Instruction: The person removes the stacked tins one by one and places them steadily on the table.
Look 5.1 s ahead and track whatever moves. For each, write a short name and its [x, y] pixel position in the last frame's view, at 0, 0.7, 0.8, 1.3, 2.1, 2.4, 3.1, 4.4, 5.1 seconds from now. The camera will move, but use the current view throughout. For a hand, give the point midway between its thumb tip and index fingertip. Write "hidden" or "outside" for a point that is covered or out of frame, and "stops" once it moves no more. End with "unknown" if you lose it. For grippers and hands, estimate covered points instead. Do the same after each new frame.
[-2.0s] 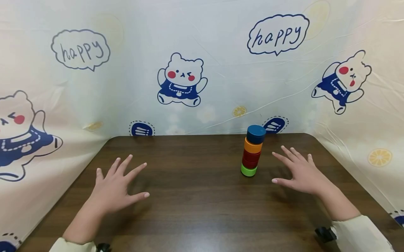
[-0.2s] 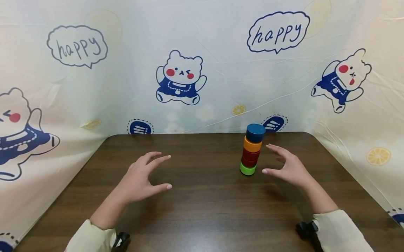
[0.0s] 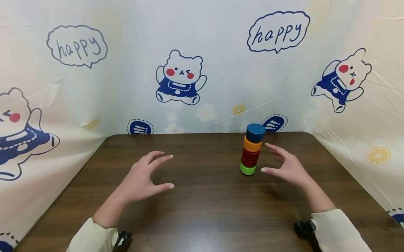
left hand: [167, 171] [176, 171] [177, 170] [183, 167] [193, 165] [199, 164] [208, 158] [225, 148] [237, 146]
right hand: [258, 156] [257, 152] [257, 151] [254, 150] [250, 148] stops

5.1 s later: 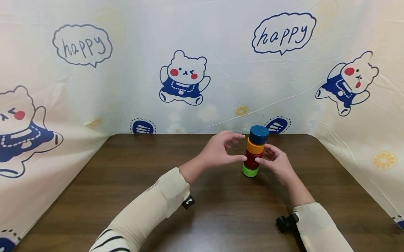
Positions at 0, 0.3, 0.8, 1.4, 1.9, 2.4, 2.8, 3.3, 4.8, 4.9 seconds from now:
blue round tin: [258, 135] [258, 135] [258, 135] [258, 135] [258, 135] [257, 136] [256, 138] [255, 139] [242, 141] [241, 141]
left hand: [240, 148] [244, 144] [250, 135] [256, 134] [254, 135] [252, 136] [252, 138] [250, 139] [237, 141] [236, 142]

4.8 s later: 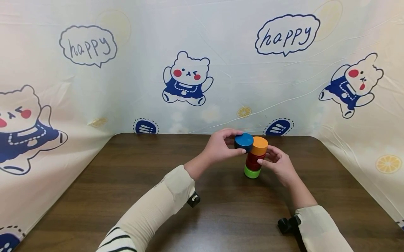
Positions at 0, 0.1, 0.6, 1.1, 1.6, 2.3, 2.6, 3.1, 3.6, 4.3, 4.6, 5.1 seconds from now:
blue round tin: [244, 142] [244, 142] [240, 144] [236, 146] [230, 148] [224, 151] [221, 153] [218, 157] [217, 160] stops
left hand: [239, 142] [238, 143] [235, 144] [231, 145] [225, 148] [218, 151] [216, 153] [212, 156] [211, 159] [212, 154] [216, 151] [226, 148]

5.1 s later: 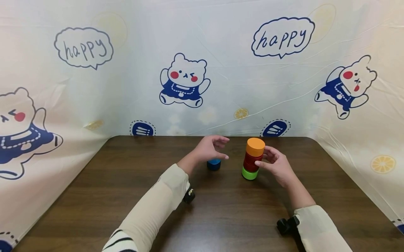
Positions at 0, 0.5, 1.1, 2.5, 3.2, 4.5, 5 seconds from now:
orange round tin: [255, 147] [255, 147] [255, 147] [255, 148] [248, 150] [231, 151] [227, 152]
left hand: [224, 149] [238, 146] [246, 144] [249, 148] [242, 149] [226, 150] [220, 152]

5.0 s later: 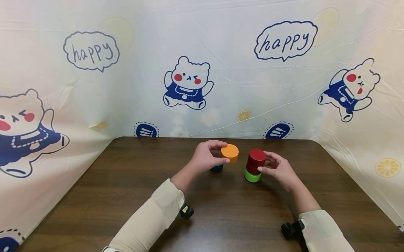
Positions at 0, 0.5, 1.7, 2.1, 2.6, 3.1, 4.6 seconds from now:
orange round tin: [230, 153] [221, 156] [202, 158] [198, 159] [193, 160] stops
left hand: [223, 153] [215, 156] [196, 158] [192, 158] [187, 160] [187, 162] [188, 156]

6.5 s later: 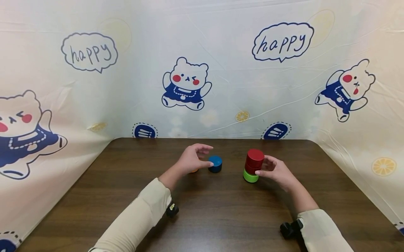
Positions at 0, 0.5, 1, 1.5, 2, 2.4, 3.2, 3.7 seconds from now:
left hand: [207, 157] [212, 157] [218, 157] [222, 157] [227, 156] [232, 156] [245, 157] [250, 156]

